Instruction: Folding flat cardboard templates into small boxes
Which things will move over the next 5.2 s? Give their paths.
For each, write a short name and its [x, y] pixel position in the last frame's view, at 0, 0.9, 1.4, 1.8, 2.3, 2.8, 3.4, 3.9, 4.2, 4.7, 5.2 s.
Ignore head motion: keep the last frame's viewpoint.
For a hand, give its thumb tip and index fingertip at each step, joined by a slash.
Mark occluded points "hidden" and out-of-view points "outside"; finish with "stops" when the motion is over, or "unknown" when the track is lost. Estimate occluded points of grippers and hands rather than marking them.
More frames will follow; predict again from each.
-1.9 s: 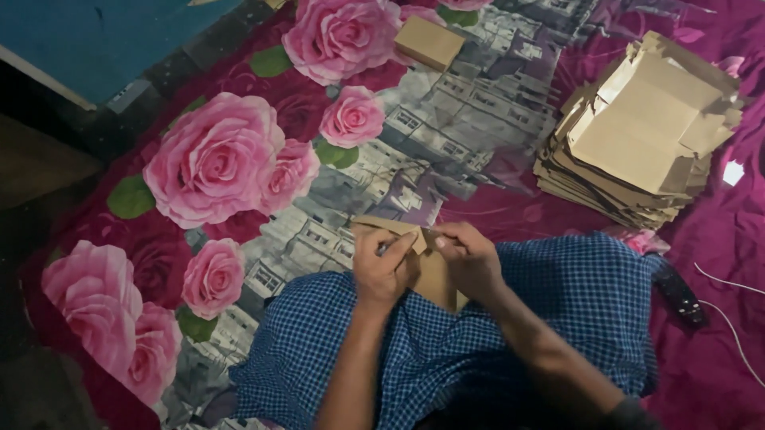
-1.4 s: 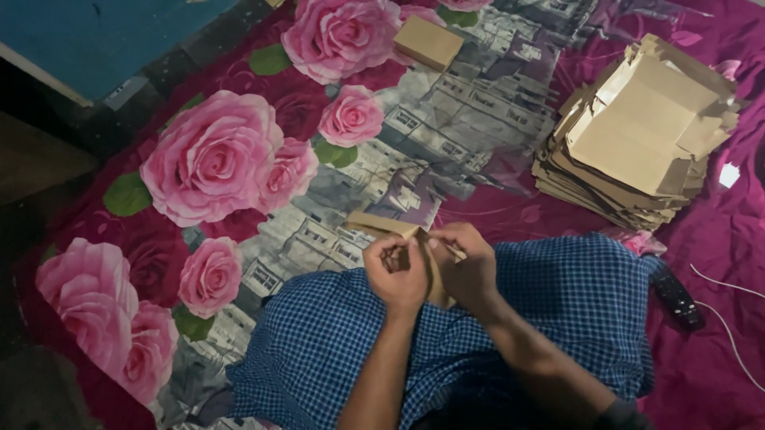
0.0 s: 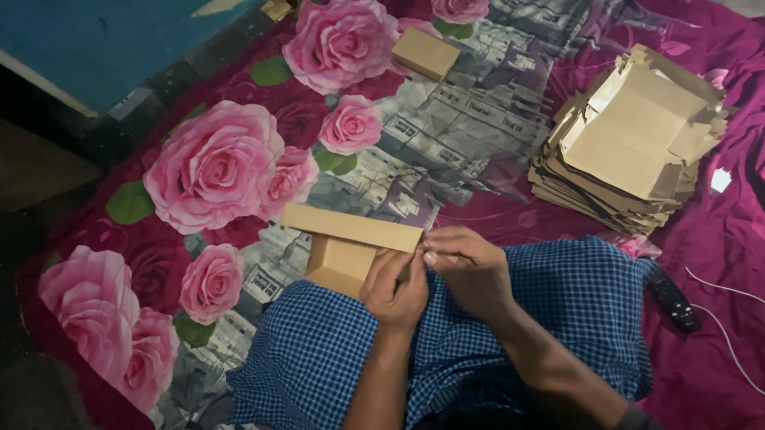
brown cardboard box: [351, 247] [352, 238] [363, 237] [391, 230] [405, 235] [385, 227] [377, 245] [379, 250] [380, 249] [438, 242] [453, 237]
left hand: [416, 244]/[414, 250] [415, 247]/[416, 249] [428, 259]/[423, 252] [430, 256]/[417, 250] [448, 300]/[447, 301] [430, 260]/[418, 239] [424, 255]/[415, 249] [426, 254]/[387, 240] [420, 251]/[406, 231] [424, 234]/[422, 235] [415, 247]/[411, 242]
right hand: [417, 256]/[424, 243] [425, 262]/[425, 243] [425, 260]/[435, 247] [441, 268]/[443, 242] [473, 231]/[483, 192] [452, 251]/[459, 240] [431, 262]/[440, 248] [453, 254]/[451, 245] [449, 260]/[446, 246] [462, 245]/[474, 233] [439, 235]/[447, 230]

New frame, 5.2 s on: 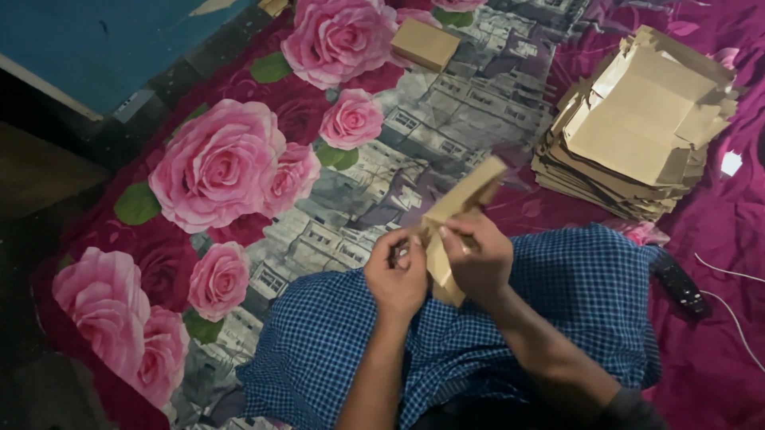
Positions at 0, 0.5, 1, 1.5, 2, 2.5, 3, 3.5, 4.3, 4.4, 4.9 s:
brown cardboard box: [454, 227] [468, 208] [479, 218] [481, 221] [454, 228] [396, 217] [409, 183] [425, 218] [422, 213] [421, 210] [423, 226]
left hand: [415, 237]/[412, 233] [429, 239]/[427, 233] [436, 237]/[429, 230] [438, 236]/[431, 225] [438, 243]/[415, 230] [385, 229]/[329, 187] [379, 197]/[356, 182] [390, 227]/[387, 212] [390, 232]/[389, 221] stops
right hand: [440, 225]/[447, 219] [438, 232]/[449, 228] [433, 230]/[442, 229] [436, 234]/[443, 231] [436, 245]/[444, 235] [437, 211]/[431, 204] [471, 157]/[459, 165] [469, 211]/[468, 203] [464, 223]/[465, 209] [465, 223]/[468, 210] [465, 222]/[461, 213]

